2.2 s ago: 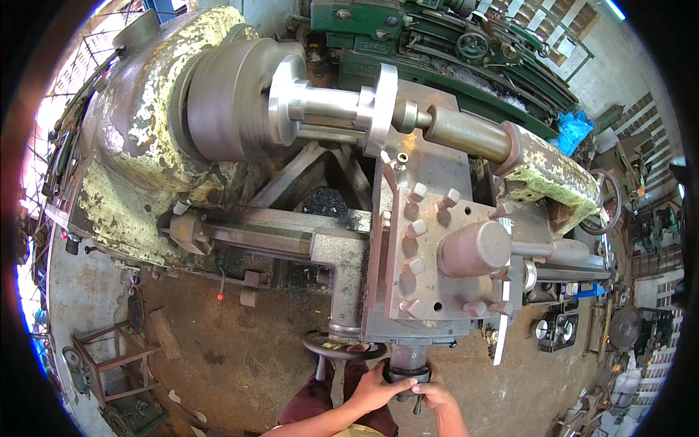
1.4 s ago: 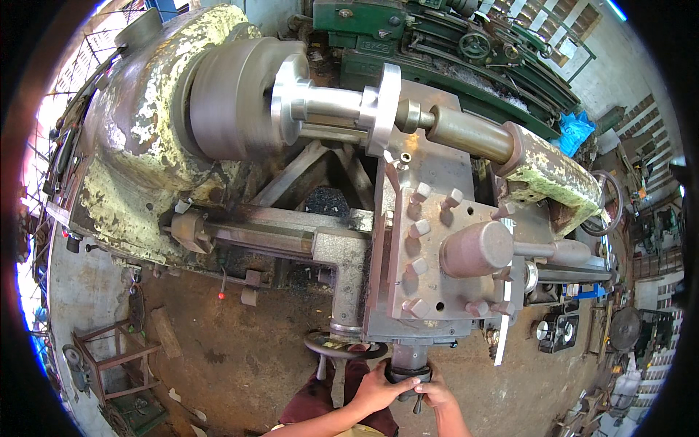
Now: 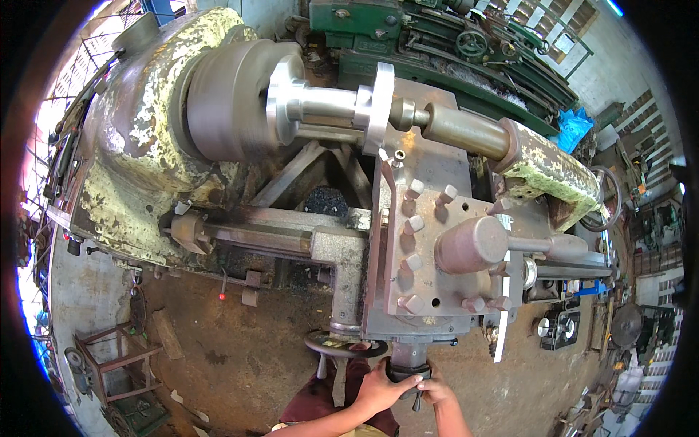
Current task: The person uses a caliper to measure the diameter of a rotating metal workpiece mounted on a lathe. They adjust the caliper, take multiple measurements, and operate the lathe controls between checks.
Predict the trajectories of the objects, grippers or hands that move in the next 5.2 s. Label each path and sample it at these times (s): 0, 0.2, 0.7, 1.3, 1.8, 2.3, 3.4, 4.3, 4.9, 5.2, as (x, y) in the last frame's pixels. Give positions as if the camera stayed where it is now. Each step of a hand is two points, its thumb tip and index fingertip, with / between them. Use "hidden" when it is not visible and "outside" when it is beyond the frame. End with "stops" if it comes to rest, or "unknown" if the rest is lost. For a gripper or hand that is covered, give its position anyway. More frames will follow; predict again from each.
left hand: (421, 377)/(391, 361) (420, 378)/(389, 360) (421, 378)/(387, 359) (409, 379)/(398, 360) (410, 379)/(397, 360) (413, 378)/(394, 359) (415, 379)/(392, 361) (314, 332)/(313, 333) (322, 341)/(321, 343) (368, 367)/(349, 350)
right hand: (417, 386)/(411, 355) (416, 386)/(411, 355) (418, 386)/(411, 355) (411, 384)/(417, 355) (412, 384)/(415, 355) (413, 384)/(414, 357) (416, 385)/(412, 355) (406, 385)/(421, 354) stops

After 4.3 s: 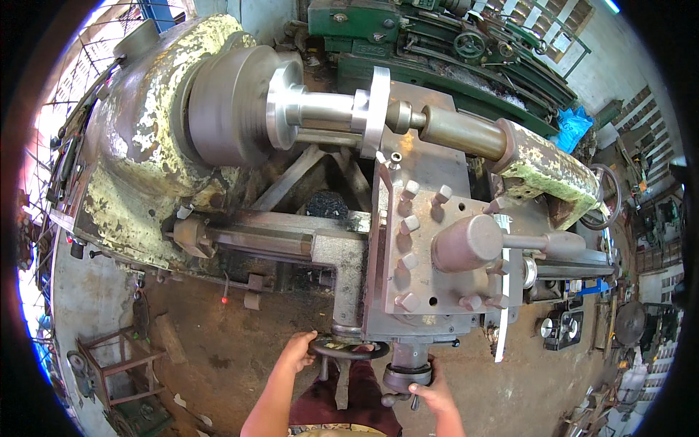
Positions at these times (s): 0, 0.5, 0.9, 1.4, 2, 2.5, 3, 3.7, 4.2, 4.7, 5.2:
feed lever with black knob: (455, 343) (455, 343) (455, 343) (455, 343) (455, 343) (455, 343) (452, 346) (448, 349) (445, 351) (440, 347) (442, 340)
left hand: (316, 335)/(315, 336) (323, 343)/(323, 346) (369, 369)/(351, 352) (397, 391)/(395, 362) (398, 386)/(398, 360) (398, 386)/(396, 360) (371, 383)/(363, 368) (321, 342)/(317, 346) (322, 343)/(313, 342) (324, 340)/(306, 343) (350, 360)/(302, 338)
right hand: (408, 386)/(423, 355) (403, 387)/(423, 355) (404, 391)/(423, 357) (402, 390)/(420, 356) (402, 384)/(416, 356) (404, 383)/(415, 357) (441, 363)/(434, 349) (451, 344)/(448, 342) (451, 343)/(450, 340) (444, 338)/(439, 339) (430, 353)/(438, 342)

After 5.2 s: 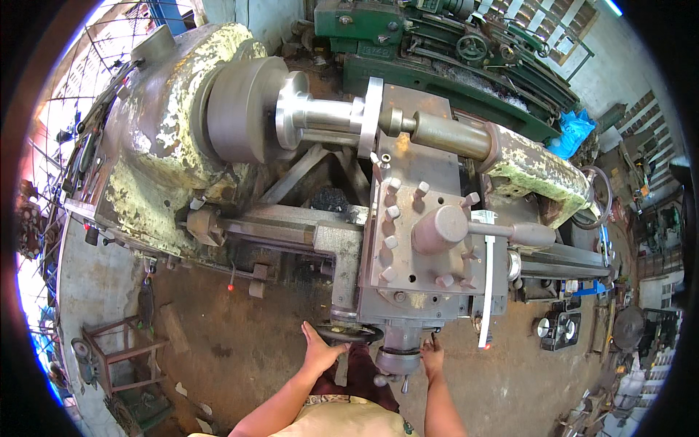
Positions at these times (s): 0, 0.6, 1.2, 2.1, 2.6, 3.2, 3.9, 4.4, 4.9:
left hand: (347, 345)/(302, 324) (342, 338)/(301, 320) (309, 346)/(298, 335) (301, 369)/(302, 374) (302, 389)/(304, 395) (296, 394)/(297, 399) (309, 386)/(305, 387) (299, 395)/(297, 397) (292, 400)/(295, 397)
right hand: (424, 344)/(432, 334) (421, 370)/(420, 370) (417, 372)/(418, 369) (444, 348)/(443, 346) (505, 310)/(504, 316) (485, 298)/(489, 299) stops

